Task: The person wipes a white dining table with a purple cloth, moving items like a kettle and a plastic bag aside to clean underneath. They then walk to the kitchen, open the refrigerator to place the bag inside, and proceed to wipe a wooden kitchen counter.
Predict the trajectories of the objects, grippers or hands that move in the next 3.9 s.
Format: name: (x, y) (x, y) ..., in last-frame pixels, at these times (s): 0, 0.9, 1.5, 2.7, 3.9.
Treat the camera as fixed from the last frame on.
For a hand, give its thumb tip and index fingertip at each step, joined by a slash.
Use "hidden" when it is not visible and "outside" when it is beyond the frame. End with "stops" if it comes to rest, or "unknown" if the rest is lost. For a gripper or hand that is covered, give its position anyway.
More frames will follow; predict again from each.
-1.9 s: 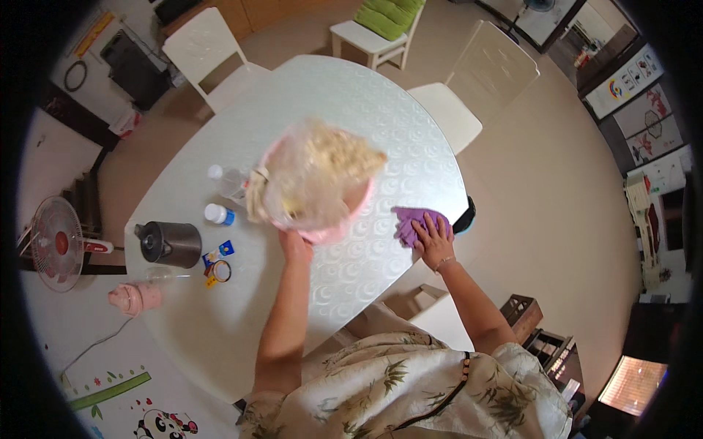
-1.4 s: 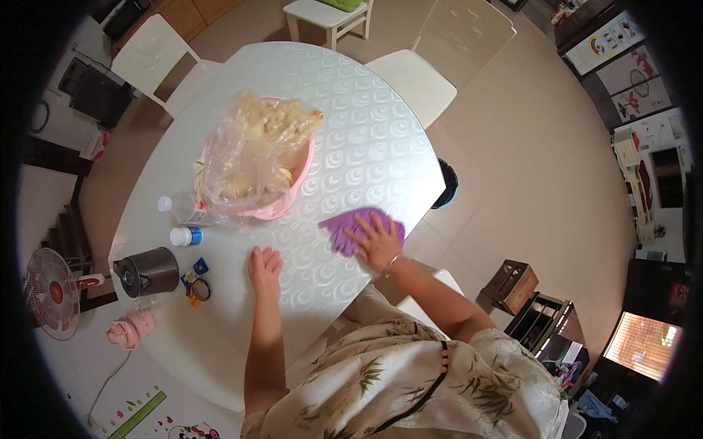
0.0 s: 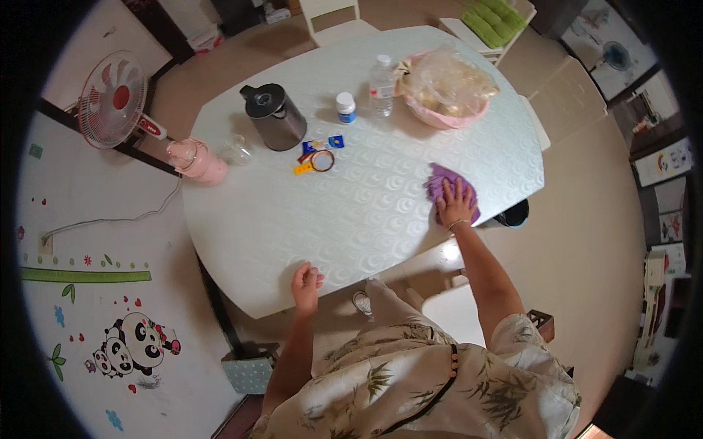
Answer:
purple cloth: (450, 192) (423, 179) (403, 170) (403, 216) (385, 216)
round gold-rimmed lid: (322, 160) (322, 160) (322, 160) (385, 210) (506, 263)
left hand: (311, 270)/(309, 263) (311, 175)/(311, 170) (313, 185)/(310, 178) (378, 225)/(378, 193) (401, 212)/(400, 188)

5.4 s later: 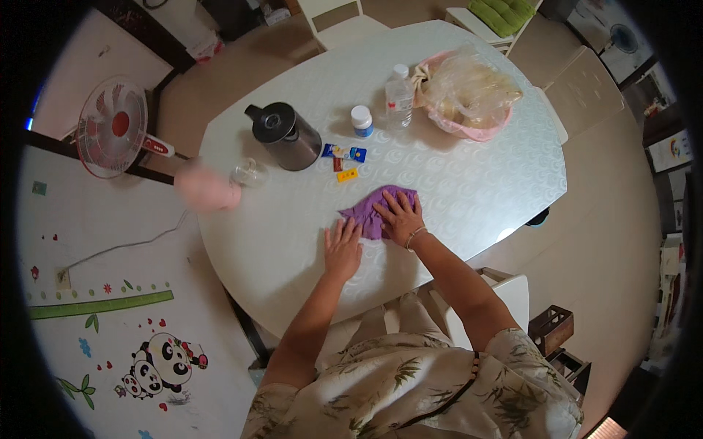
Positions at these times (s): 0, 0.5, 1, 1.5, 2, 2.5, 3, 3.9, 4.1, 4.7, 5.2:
purple cloth: (379, 211) (375, 236) (381, 208) (379, 205) (377, 202) (372, 192) (369, 190) (344, 238) (341, 254) (301, 367) (327, 429)
small yellow and red packets: (346, 173) (346, 173) (346, 173) (329, 178) (321, 199) (313, 217) (326, 213) (324, 242) (314, 268) (280, 408) outside
left hand: (360, 247)/(360, 226) (347, 235)/(347, 228) (348, 187)/(338, 165) (331, 185)/(327, 178) (329, 202)/(324, 197) (318, 224)/(314, 211) (330, 222)/(328, 212) (334, 247)/(332, 240) (323, 269)/(318, 261) (295, 390)/(288, 384) outside
right hand: (385, 228)/(378, 206) (381, 257)/(375, 231) (389, 227)/(382, 202) unknown

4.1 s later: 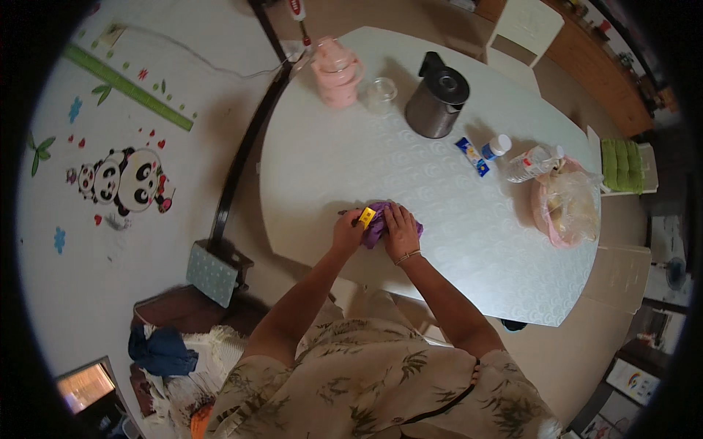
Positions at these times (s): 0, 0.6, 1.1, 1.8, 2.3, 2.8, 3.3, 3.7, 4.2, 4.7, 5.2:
purple cloth: (383, 223) (260, 284) (228, 350) (222, 337) (225, 306) (312, 232) (325, 190) (299, 173) (311, 242) (425, 280) (450, 233)
small yellow and red packets: (366, 217) (217, 310) (208, 377) (231, 370) (216, 380) hidden hidden hidden hidden hidden hidden
left hand: (361, 222)/(361, 212) (238, 300)/(235, 290) (223, 370)/(220, 367) (243, 376)/(241, 374) (208, 324)/(214, 311) (290, 244)/(285, 222) (313, 194)/(315, 172) (285, 181)/(283, 160) (302, 257)/(301, 234) (413, 291)/(429, 270) (389, 224)/(398, 199)
right hand: (387, 230)/(386, 209) (255, 285)/(244, 276) (218, 348)/(212, 346) (214, 338)/(208, 334) (221, 309)/(210, 299) (328, 258)/(326, 235) (335, 204)/(328, 178) (303, 182)/(299, 160) (318, 261)/(318, 240) (424, 298)/(439, 284) (454, 246)/(476, 234)

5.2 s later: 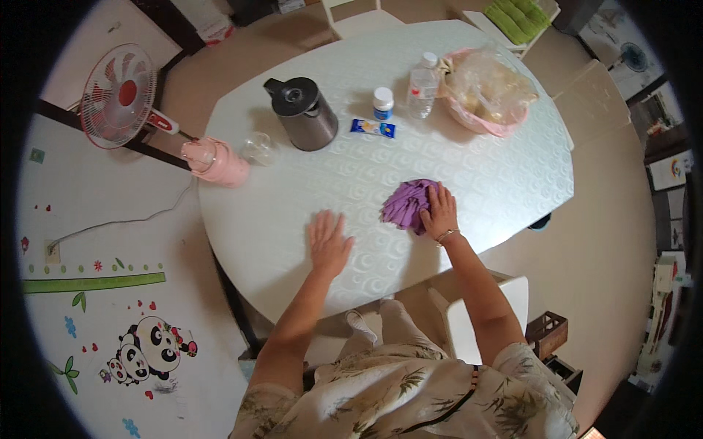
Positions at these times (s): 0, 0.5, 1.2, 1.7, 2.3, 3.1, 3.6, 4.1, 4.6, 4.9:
purple cloth: (411, 204) (342, 179) (282, 200) (243, 213) (259, 250) (336, 288) (285, 272) (364, 170) (417, 236) (380, 257)
left hand: (352, 241)/(341, 217) (315, 254)/(306, 233) (268, 262)/(258, 244) (253, 224)/(246, 208) (271, 263)/(262, 243) (348, 306)/(345, 286) (303, 282)/(288, 265) (376, 185)/(370, 163) (416, 262)/(425, 239) (379, 283)/(378, 255)
right hand: (420, 213)/(431, 188) (344, 193)/(347, 166) (274, 214)/(276, 188) (323, 253)/(327, 235) (315, 276)/(317, 262) (383, 291)/(383, 276) (439, 296)/(439, 285) (452, 288)/(453, 279) (451, 280)/(450, 272) (452, 287)/(451, 279)

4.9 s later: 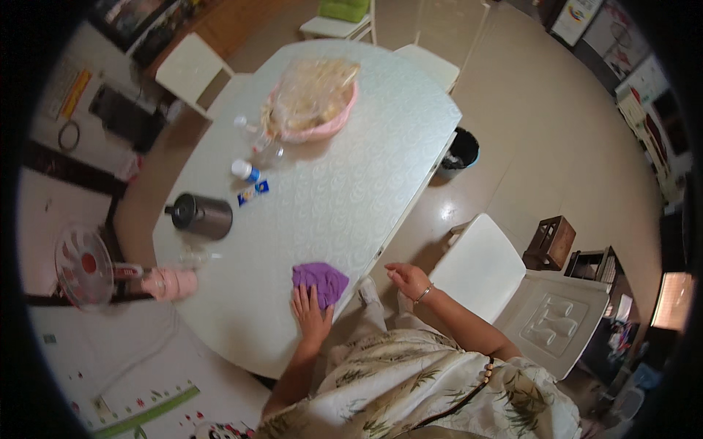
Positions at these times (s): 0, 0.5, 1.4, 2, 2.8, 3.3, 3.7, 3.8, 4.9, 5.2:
purple cloth: (319, 284) (343, 253) (381, 224) (371, 251) (332, 321) (291, 377) (286, 349) (287, 346) (280, 355) (244, 346)
left hand: (331, 304)/(315, 284) (326, 293)/(315, 276) (315, 324)/(297, 308) (295, 348)/(284, 336) (282, 366)/(275, 354) (290, 391)/(284, 384) (301, 377)/(293, 372) (294, 360)/(280, 358) (283, 355)/(281, 361) (248, 347)/(238, 352)
right hand: (389, 274)/(387, 267) (337, 275)/(327, 257) (377, 235)/(392, 216) (364, 252)/(364, 250) (330, 323)/(324, 309) (298, 373)/(282, 371) (304, 343)/(288, 351) (303, 329)/(286, 329) (326, 296)/(312, 292) (321, 309)/(301, 303)

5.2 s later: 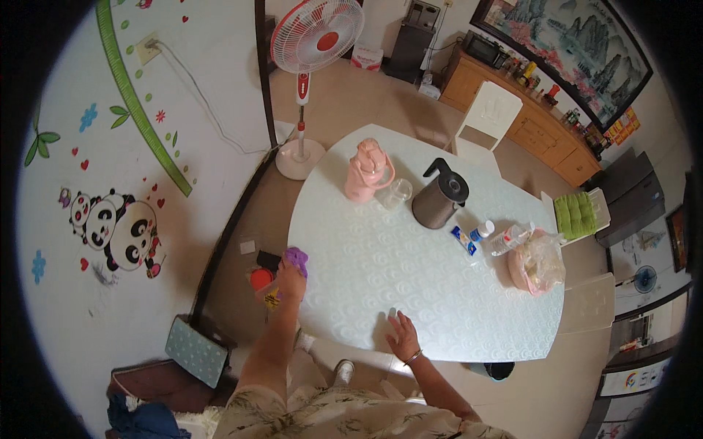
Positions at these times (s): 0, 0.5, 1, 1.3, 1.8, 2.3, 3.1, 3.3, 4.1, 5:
purple cloth: (295, 261) (300, 250) (312, 199) (340, 156) (363, 142) (295, 231) (326, 263) (388, 305) (473, 330) (493, 300)
left hand: (297, 266)/(283, 254) (301, 258)/(297, 237) (310, 204)/(311, 187) (337, 157)/(344, 150) (360, 139)/(366, 136) (290, 234)/(294, 223) (347, 276)/(345, 260) (400, 323)/(407, 306) (342, 324)/(347, 304) (389, 316)/(395, 298)
right hand: (388, 336)/(391, 318) (352, 292)/(363, 268) (324, 248)/(337, 226) (319, 252)/(333, 230) (315, 257)/(331, 232) (322, 246)/(337, 222) (429, 348)/(441, 334) (431, 351)/(442, 337) (464, 330)/(476, 323) (482, 304)/(493, 295)

